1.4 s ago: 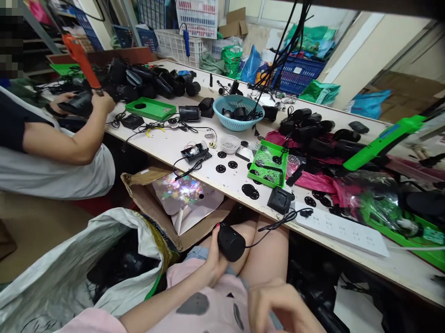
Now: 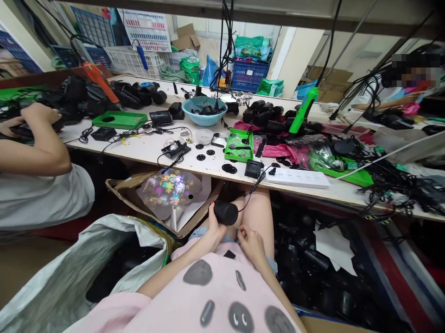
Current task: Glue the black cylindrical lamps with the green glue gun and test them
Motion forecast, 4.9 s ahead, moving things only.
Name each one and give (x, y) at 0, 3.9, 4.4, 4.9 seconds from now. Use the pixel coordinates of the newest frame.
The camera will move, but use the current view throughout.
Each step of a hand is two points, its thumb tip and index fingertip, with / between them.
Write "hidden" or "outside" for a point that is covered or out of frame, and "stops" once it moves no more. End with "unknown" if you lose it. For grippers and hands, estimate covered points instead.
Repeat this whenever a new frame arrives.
black cylindrical lamp: (225, 213) hidden (224, 214) (235, 214)
right hand: (239, 231)/(238, 235) (240, 233)/(240, 234) (243, 213)/(236, 214) unknown

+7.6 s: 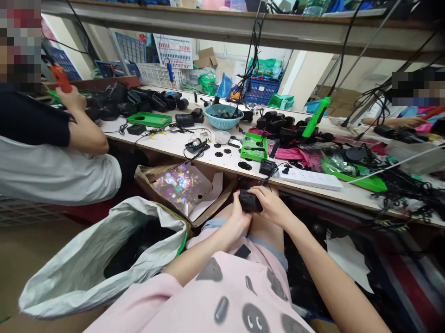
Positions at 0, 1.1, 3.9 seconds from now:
black cylindrical lamp: (250, 201) (243, 190) (258, 180)
green glue gun tool: (316, 117) (316, 117) (280, 130)
left hand: (239, 192)/(246, 193) (233, 183)/(237, 183) (256, 176)/(260, 178)
right hand: (262, 207)/(249, 193) (258, 186)/(253, 181) (283, 124)/(279, 126)

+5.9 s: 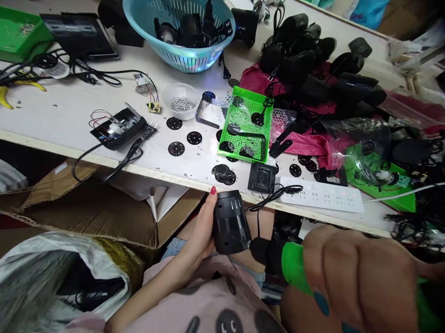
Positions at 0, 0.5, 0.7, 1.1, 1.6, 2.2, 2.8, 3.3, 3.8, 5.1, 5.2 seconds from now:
black cylindrical lamp: (231, 222) (237, 224) (229, 217) (229, 222) (228, 226) (229, 210) (220, 199) (248, 204) (251, 211) stops
green glue gun tool: hidden hidden hidden (401, 282) hidden (441, 146) outside stops
black U-shaped bracket: (282, 143) (282, 143) (282, 143) (282, 143) (282, 143) (282, 143) (285, 142) (261, 181) (268, 187) (263, 235) (263, 234)
left hand: (216, 187)/(233, 192) (220, 186)/(235, 190) (209, 184)/(231, 190) (207, 185)/(229, 188) (206, 190)/(229, 196) (219, 189)/(234, 195) (220, 192)/(224, 190) (245, 217)/(238, 181) (250, 220)/(240, 178) (244, 211)/(246, 186) (241, 205)/(244, 185)

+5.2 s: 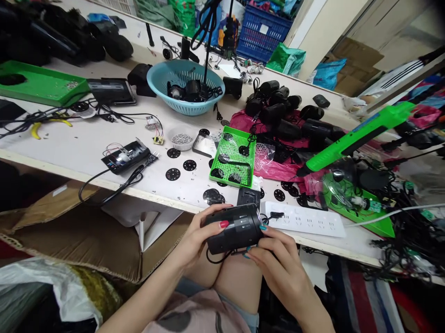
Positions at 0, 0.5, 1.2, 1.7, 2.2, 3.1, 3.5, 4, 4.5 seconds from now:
black cylindrical lamp: (234, 229) (232, 228) (220, 226) (216, 235) (208, 242) (209, 230) (212, 231) stops
black U-shaped bracket: (243, 252) (241, 244) (233, 248) (225, 240) (218, 247) (218, 228) (216, 220) stops
left hand: (225, 225)/(230, 207) (219, 216)/(223, 212) (206, 218)/(219, 219) (217, 243)/(221, 225) (209, 246)/(208, 230) (210, 236)/(210, 218) (217, 238)/(212, 223) (214, 237)/(212, 223) (212, 237)/(213, 223)
right hand: (257, 254)/(250, 255) (252, 236)/(266, 213) (234, 221)/(237, 201) (223, 223)/(218, 202) (214, 186)/(212, 188) (225, 231)/(222, 231) (227, 240)/(218, 237) (225, 237)/(219, 237) (221, 238)/(219, 241)

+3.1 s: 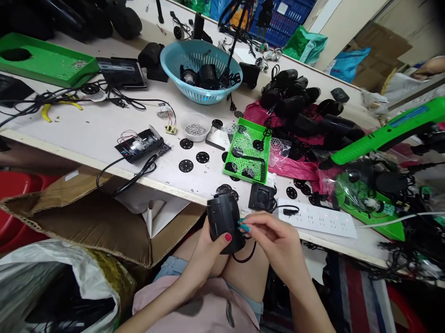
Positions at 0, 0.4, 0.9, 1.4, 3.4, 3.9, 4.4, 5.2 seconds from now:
black cylindrical lamp: (225, 223) (229, 225) (229, 225) (229, 226) (231, 223) (232, 227) stops
black U-shaped bracket: (236, 222) (234, 214) (234, 213) (234, 215) (237, 213) (237, 217) stops
left hand: (229, 230)/(224, 210) (236, 232)/(227, 216) (235, 232)/(226, 216) (233, 231)/(228, 216) (229, 220)/(228, 211) (233, 226)/(231, 219) stops
right hand: (246, 226)/(243, 226) (247, 234)/(238, 232) stops

